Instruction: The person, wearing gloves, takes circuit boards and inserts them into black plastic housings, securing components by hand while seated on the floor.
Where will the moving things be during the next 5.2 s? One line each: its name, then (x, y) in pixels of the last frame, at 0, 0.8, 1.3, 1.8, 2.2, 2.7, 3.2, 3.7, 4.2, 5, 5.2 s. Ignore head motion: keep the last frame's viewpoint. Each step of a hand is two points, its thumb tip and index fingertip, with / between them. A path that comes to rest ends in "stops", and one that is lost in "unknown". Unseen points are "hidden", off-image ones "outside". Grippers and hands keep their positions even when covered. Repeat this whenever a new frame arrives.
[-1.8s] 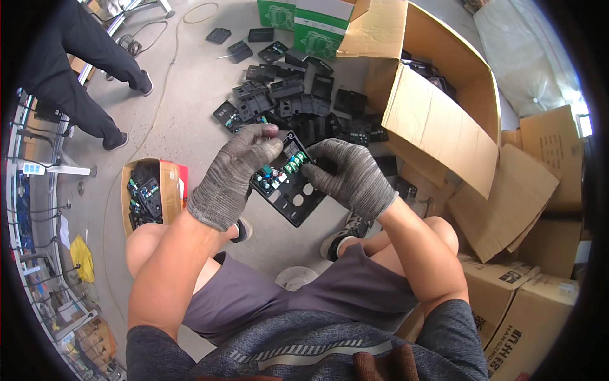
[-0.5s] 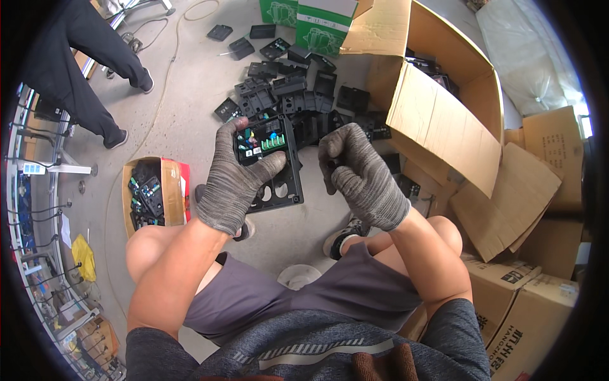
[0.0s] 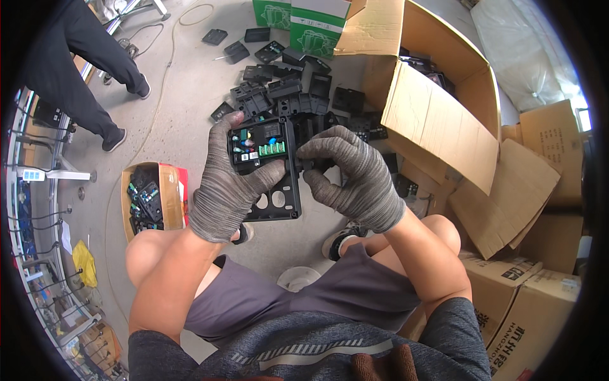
black housing with circuit board: (265, 169) (265, 170) (268, 173) (267, 175) (269, 174) (272, 172) (273, 173) (275, 182) (278, 184) stops
black cable gland: (304, 165) (309, 168) (311, 176) (310, 178) (312, 174) (315, 174) (316, 176) (319, 183) (318, 185) (318, 186) (318, 190)
left hand: (283, 163)/(245, 114) (290, 171)/(243, 103) (294, 173)/(246, 104) (292, 176)/(248, 106) (295, 176)/(250, 105) (295, 174)/(251, 104) (295, 170)/(251, 107) (302, 188)/(263, 114) (301, 198)/(248, 113) (301, 187)/(262, 118) (305, 193)/(265, 121)
right hand: (311, 173)/(306, 148) (311, 175)/(312, 144) (307, 179)/(307, 159) (311, 185)/(300, 163) (310, 184)/(312, 147) (314, 188)/(315, 153) (313, 191)/(312, 155) (314, 195)/(317, 173) (313, 186)/(316, 191) (314, 200)/(321, 180) (311, 203)/(321, 187)

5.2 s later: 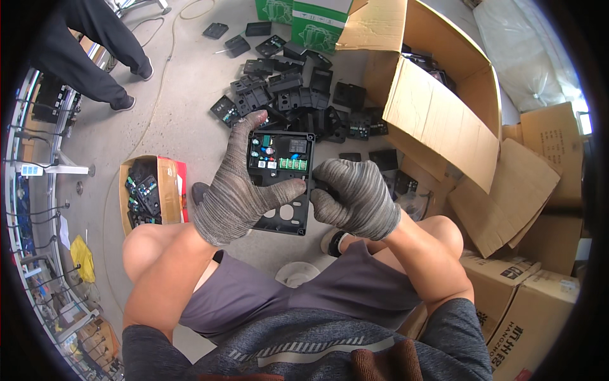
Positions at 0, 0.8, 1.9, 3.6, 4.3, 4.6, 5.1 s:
black housing with circuit board: (281, 181) (110, 155) hidden hidden hidden hidden hidden
black housing with circuit board: hidden hidden (392, 187) (324, 144) (295, 147) (290, 150) (286, 155)
clear plastic bag of cable glands: (413, 205) hidden hidden (405, 214) (404, 210) (404, 210) (398, 209)
left hand: (305, 186)/(266, 113) (110, 137)/(89, 131) (163, 228)/(161, 223) (307, 129)/(300, 114) (265, 128)/(255, 108) (266, 132)/(258, 112) (264, 139)/(255, 115)
right hand: (311, 197)/(322, 180) (332, 171)/(327, 144) (419, 202)/(420, 198) (404, 205)/(406, 198) (381, 224)/(376, 209) (382, 210)/(378, 199) (386, 211)/(387, 209)

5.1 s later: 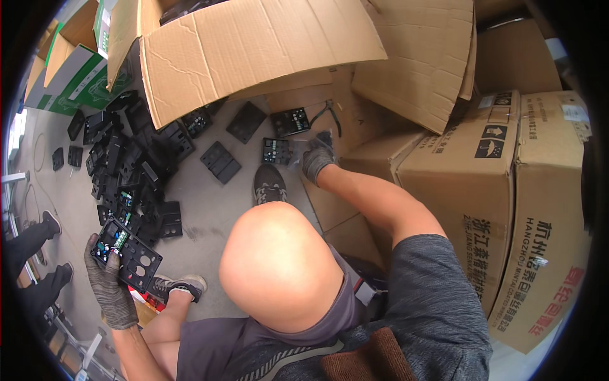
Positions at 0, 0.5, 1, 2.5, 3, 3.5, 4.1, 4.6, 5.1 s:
black housing with circuit board: (127, 255) (136, 246) (138, 256) (161, 218) (252, 199) (281, 203) (286, 208) (301, 202) (292, 205)
left hand: (113, 251)/(100, 232) (121, 240)/(108, 220) (123, 251)/(110, 233) (140, 205)/(138, 171) (275, 163)/(261, 153) (285, 160)/(278, 161) (290, 164)/(284, 165) (298, 160)/(296, 160) (295, 156)/(289, 161)
right hand: (308, 155)/(310, 150) (315, 166)/(310, 155) (304, 162)/(304, 158) (306, 177)/(301, 157) (296, 166)/(302, 150) (294, 150)/(294, 134) (318, 137)/(320, 127) (312, 148)/(317, 133) (329, 135)/(329, 130)

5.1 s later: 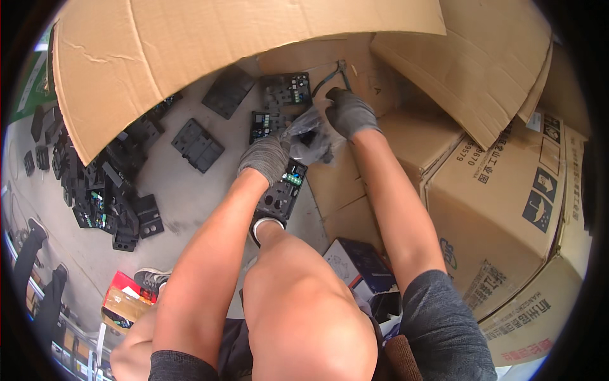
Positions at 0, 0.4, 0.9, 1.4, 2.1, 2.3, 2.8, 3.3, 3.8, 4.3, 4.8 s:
black housing with circuit board: (283, 190) (262, 188) (128, 319) outside (136, 379) (138, 378) (143, 380) stops
clear plastic bag of cable glands: (307, 136) (315, 127) (321, 133) hidden hidden hidden hidden hidden hidden hidden hidden
black cable gland: hidden hidden hidden outside (101, 371) (105, 366) (108, 370) (109, 366) (109, 367) (110, 364) (107, 361)
left hand: (287, 135)/(279, 138) (278, 143)/(268, 136) (67, 290)/(81, 273) outside/(116, 377) (111, 368)/(86, 356) (117, 367)/(89, 354) (120, 368)/(94, 355) (121, 363)/(95, 353) (123, 369)/(96, 356) (131, 370)/(110, 364) (119, 363)/(93, 352)
right hand: (332, 107)/(332, 100) (315, 142)/(310, 135) (318, 121)/(322, 108) outside outside/(93, 369) (96, 375)/(105, 362) outside/(102, 366) (97, 380)/(86, 354) (113, 380)/(93, 358) (111, 376)/(93, 350) (101, 370)/(103, 350)

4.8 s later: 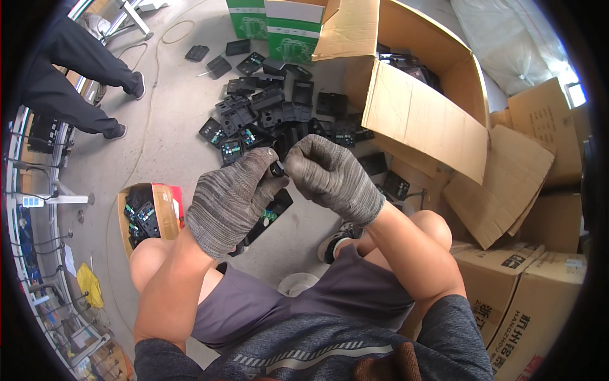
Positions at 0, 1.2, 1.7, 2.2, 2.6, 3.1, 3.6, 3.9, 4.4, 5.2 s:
black housing with circuit board: (267, 215) (267, 188) (263, 168) (250, 161) (252, 165) (257, 173) (258, 175) (257, 175) (258, 174) (263, 177)
black cable gland: (278, 170) hidden (299, 163) (295, 156) (296, 159) (299, 168) (301, 176) (301, 174) (302, 176) (302, 181)
left hand: (283, 182)/(275, 154) (260, 144)/(250, 136) (277, 162)/(238, 119) (264, 152)/(224, 111) (271, 162)/(228, 110) (284, 171)/(237, 109) (278, 173)/(233, 115) (278, 171)/(232, 111) (283, 176)/(237, 110) (285, 189)/(238, 109)
right hand: (288, 160)/(290, 164) (280, 171)/(288, 167) (302, 167)/(295, 154) (300, 165)/(294, 141) (297, 171)/(296, 144) (295, 177)/(302, 165) (297, 164)/(297, 172) (299, 181)/(299, 161) (300, 189)/(295, 160) (301, 163)/(299, 196)

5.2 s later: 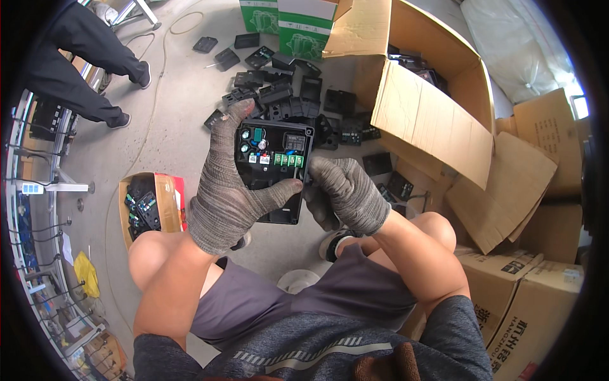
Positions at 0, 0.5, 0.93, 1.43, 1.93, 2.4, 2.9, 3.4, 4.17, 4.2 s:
black housing with circuit board: (273, 170) (272, 172) (275, 171) (286, 181) (207, 158) (127, 234) (127, 221) stops
black housing with circuit board: hidden hidden hidden (346, 174) (346, 174) (346, 174) (346, 174) (346, 174) (323, 205) (324, 207)
left hand: (295, 184)/(252, 100) (297, 189)/(249, 105) (301, 194)/(251, 106) (295, 210)/(266, 144) (224, 152)/(188, 106) (133, 222)/(113, 226) (145, 230)/(140, 225) (176, 140)/(176, 104) (299, 202)/(323, 178) (303, 204)/(328, 182)
right hand: (313, 158)/(309, 191) (306, 180)/(311, 175) (314, 177)/(312, 174) (311, 187)/(305, 199) (318, 165)/(305, 168) (325, 186)/(318, 177) (320, 183)/(319, 173) (358, 166)/(364, 166) (325, 184)/(328, 186) (323, 189)/(326, 191)

